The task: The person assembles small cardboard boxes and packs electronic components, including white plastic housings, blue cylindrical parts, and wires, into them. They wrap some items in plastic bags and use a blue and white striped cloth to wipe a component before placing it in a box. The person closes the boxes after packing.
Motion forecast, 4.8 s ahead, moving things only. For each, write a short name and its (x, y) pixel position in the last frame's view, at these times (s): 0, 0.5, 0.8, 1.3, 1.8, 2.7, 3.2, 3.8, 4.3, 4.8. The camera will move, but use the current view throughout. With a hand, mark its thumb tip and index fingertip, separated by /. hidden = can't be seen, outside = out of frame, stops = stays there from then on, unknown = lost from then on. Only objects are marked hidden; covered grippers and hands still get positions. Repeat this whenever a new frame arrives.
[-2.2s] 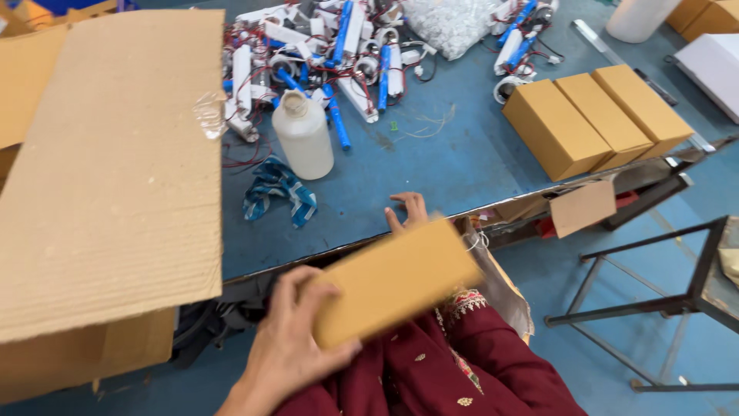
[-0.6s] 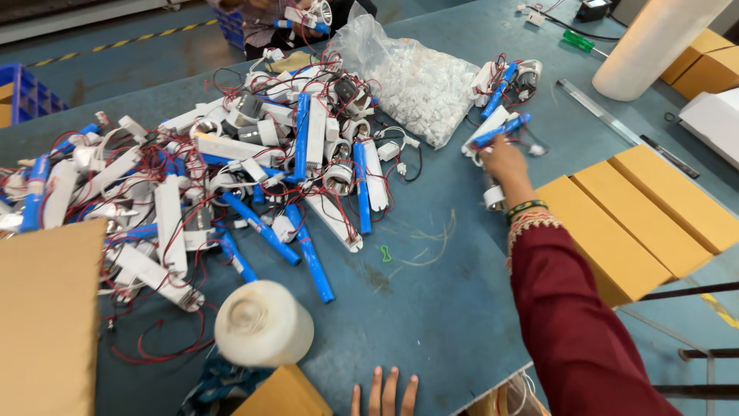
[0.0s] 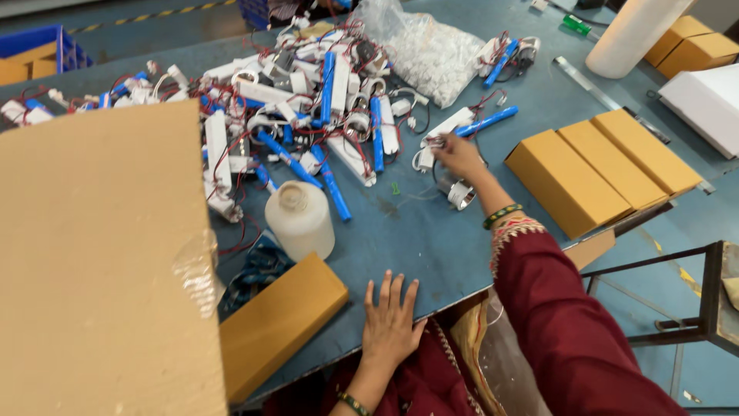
small brown cardboard box: (281, 324) (281, 324) (281, 324) (281, 324) (281, 324) (300, 303) (312, 349) (271, 339) stops
white and grey spotlight housing: (460, 193) (459, 190) (459, 190) (459, 190) (467, 190) (467, 224) (460, 245) (440, 253) (426, 258) (432, 269)
white driver with blue battery and wires: (462, 128) (461, 126) (458, 124) (452, 136) (433, 162) stops
blue and white striped cloth: (254, 272) (254, 272) (254, 272) (254, 272) (254, 272) (254, 272) (254, 272) (274, 244) (287, 270) (364, 293)
left hand: (424, 320)/(413, 280) (425, 322)/(415, 283) (427, 329)/(414, 290) (425, 323)/(416, 282) (431, 317)/(419, 282) (285, 336)/(252, 296) (275, 354)/(257, 320) (300, 259)/(276, 250) (307, 261)/(304, 259) (425, 258)/(427, 247)
right hand: (430, 152)/(436, 138) (467, 122)/(507, 118) (417, 155)/(459, 124) (433, 154)/(432, 153) (461, 206)/(465, 160) (466, 223)/(479, 203) (467, 234)/(475, 210) (421, 258)/(459, 223) (417, 268)/(435, 238) (424, 275)/(433, 242)

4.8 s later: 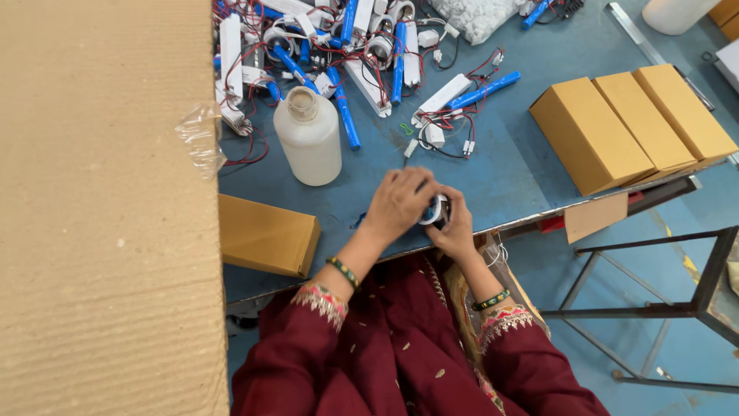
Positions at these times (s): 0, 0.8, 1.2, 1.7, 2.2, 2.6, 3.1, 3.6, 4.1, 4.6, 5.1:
white and grey spotlight housing: (435, 210) (433, 218) (432, 222) (422, 207) (434, 197) (443, 189) (438, 197) (452, 192) (439, 221) (434, 212) (400, 175)
blue and white striped cloth: (365, 218) (437, 222) (426, 190) (417, 185) (429, 192) (413, 191) (408, 187) (409, 204) (425, 170) (397, 154) (370, 164)
left hand: (430, 198)/(434, 186) (420, 197)/(415, 190) (423, 222)/(436, 214) (400, 198)/(409, 185) (426, 214)/(438, 195) (402, 215)/(416, 195) (411, 213)/(410, 198) (413, 211)/(412, 206) (434, 193)/(433, 183) (393, 161)/(389, 140) (396, 230)/(377, 199)
right hand: (426, 218)/(441, 186) (424, 213)/(437, 192) (425, 219)/(437, 191) (428, 219)/(435, 184) (430, 210)/(443, 189) (435, 205)/(445, 186) (428, 221)/(441, 184) (461, 207)/(452, 191) (436, 236)/(434, 216) (431, 232)/(428, 207) (386, 191)/(407, 167)

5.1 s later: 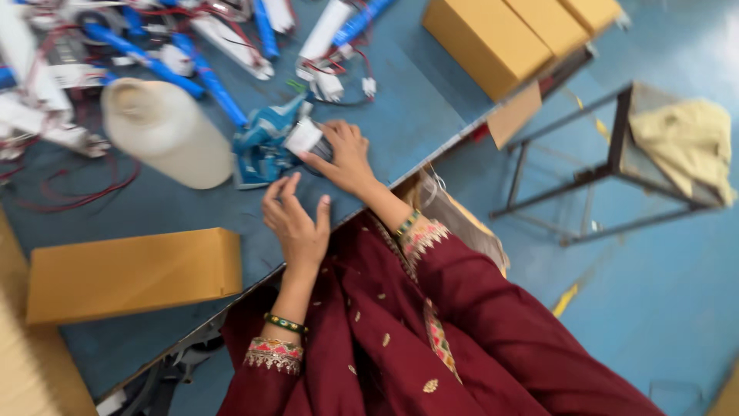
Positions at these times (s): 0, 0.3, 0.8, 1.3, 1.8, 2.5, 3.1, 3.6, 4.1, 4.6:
white and grey spotlight housing: (309, 140) (318, 130) (318, 130) (318, 130) (318, 130) (318, 130) (318, 130) (318, 130) (318, 130) (351, 107)
small clear plastic bag: hidden hidden hidden hidden (431, 262) (347, 251) (357, 266) (354, 286) (331, 257) (305, 205)
left hand: (328, 198)/(294, 174) (337, 205)/(309, 171) (336, 209)/(304, 177) (336, 213)/(303, 182) (340, 211)/(307, 182) (307, 246)/(303, 227) (311, 262)/(312, 255) (320, 284)/(331, 259) (316, 252)/(299, 231) (286, 215)/(284, 188)
right hand: (305, 159)/(318, 125) (335, 173)/(337, 137) (426, 288)/(426, 278) (410, 305)/(419, 290) (431, 262)/(432, 258) (389, 231)/(392, 215) (384, 225)/(378, 222) (360, 308)/(370, 281) (344, 185)/(349, 155) (347, 124)/(350, 98)

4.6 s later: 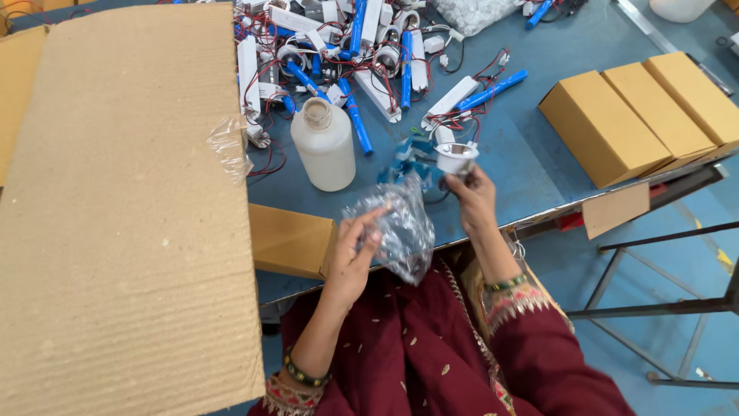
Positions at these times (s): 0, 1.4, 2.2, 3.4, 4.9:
small brown cardboard box: (291, 242) (291, 242) (291, 242) (291, 242) (374, 211)
white and grey spotlight housing: (455, 162) (436, 187) (418, 201) (385, 187) hidden
small clear plastic bag: (396, 229) (422, 187) (427, 196) (390, 185) hidden
left hand: (379, 232)/(384, 210) (444, 226)/(443, 221) (436, 253)/(439, 239) (406, 211)/(404, 194) (384, 255)/(330, 176)
right hand: (446, 175)/(454, 155) (430, 195)/(448, 187) (450, 210)/(450, 203) (418, 204)/(406, 176) (377, 261)/(356, 202)

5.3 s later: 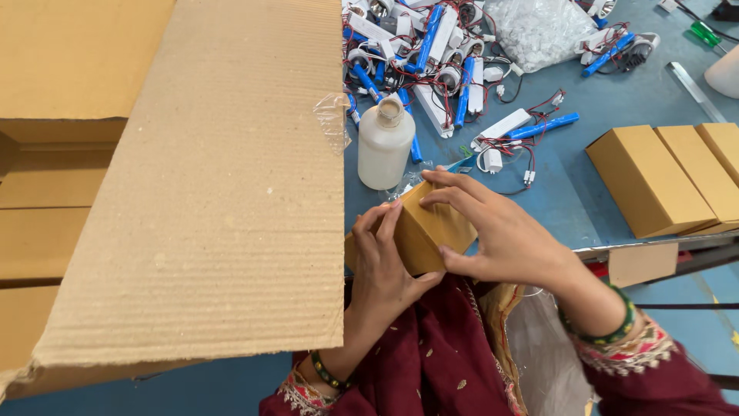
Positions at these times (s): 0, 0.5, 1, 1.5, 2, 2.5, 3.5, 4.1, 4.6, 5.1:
small brown cardboard box: (421, 228) (419, 228) (419, 231) (417, 221) (379, 216) (390, 195) (365, 196) (376, 201) (384, 219) (384, 211)
left hand: (441, 267)/(393, 204) (445, 266)/(390, 209) (452, 270)/(406, 210) (422, 269)/(367, 221) (389, 266)/(330, 225) (373, 250)/(344, 220) (309, 185)/(306, 167) (339, 206)/(343, 161) (383, 235)/(357, 172) (388, 234)/(355, 185)
right hand: (444, 253)/(425, 203) (442, 254)/(422, 199) (470, 247)/(449, 179) (487, 163)/(464, 155) (434, 188)/(429, 170) (386, 249)/(399, 196) (373, 253)/(368, 208) (389, 234)/(402, 183) (420, 226)/(410, 201) (461, 214)/(446, 206)

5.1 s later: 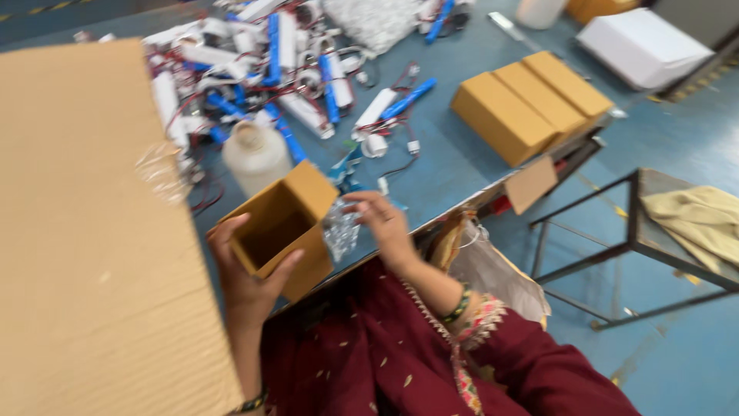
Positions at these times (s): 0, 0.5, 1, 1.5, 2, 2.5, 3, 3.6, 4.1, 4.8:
small brown cardboard box: (281, 233) (286, 235) (263, 246) (268, 242) (302, 228) (299, 236) (309, 229) (302, 210) (303, 215) (301, 238)
white and grey spotlight housing: hidden hidden (311, 209) (348, 132) (341, 143) (288, 206) hidden hidden hidden hidden
blue and white striped cloth: (349, 173) (349, 173) (349, 173) (316, 170) (318, 188) (322, 214) (338, 220) (335, 226) (335, 226) (330, 210)
small clear plastic bag: (341, 229) (341, 229) (314, 215) (347, 145) (337, 148) (291, 206) hidden hidden hidden hidden
left hand: (300, 252)/(243, 219) (306, 250)/(246, 222) (277, 272)/(219, 253) (285, 268)/(226, 252) (322, 229)/(247, 183) (320, 232)/(242, 187) (331, 240)/(257, 189) (341, 237)/(265, 193) (342, 239)/(264, 195) (327, 241)/(247, 200)
right hand: (362, 204)/(348, 202) (363, 201)/(365, 180) (319, 241)/(323, 185) (341, 154)/(352, 125) (364, 173)/(365, 110) (295, 198)/(277, 178) (310, 238)/(306, 219) (319, 250)/(322, 244) (317, 241)/(321, 235) (299, 214)/(298, 210)

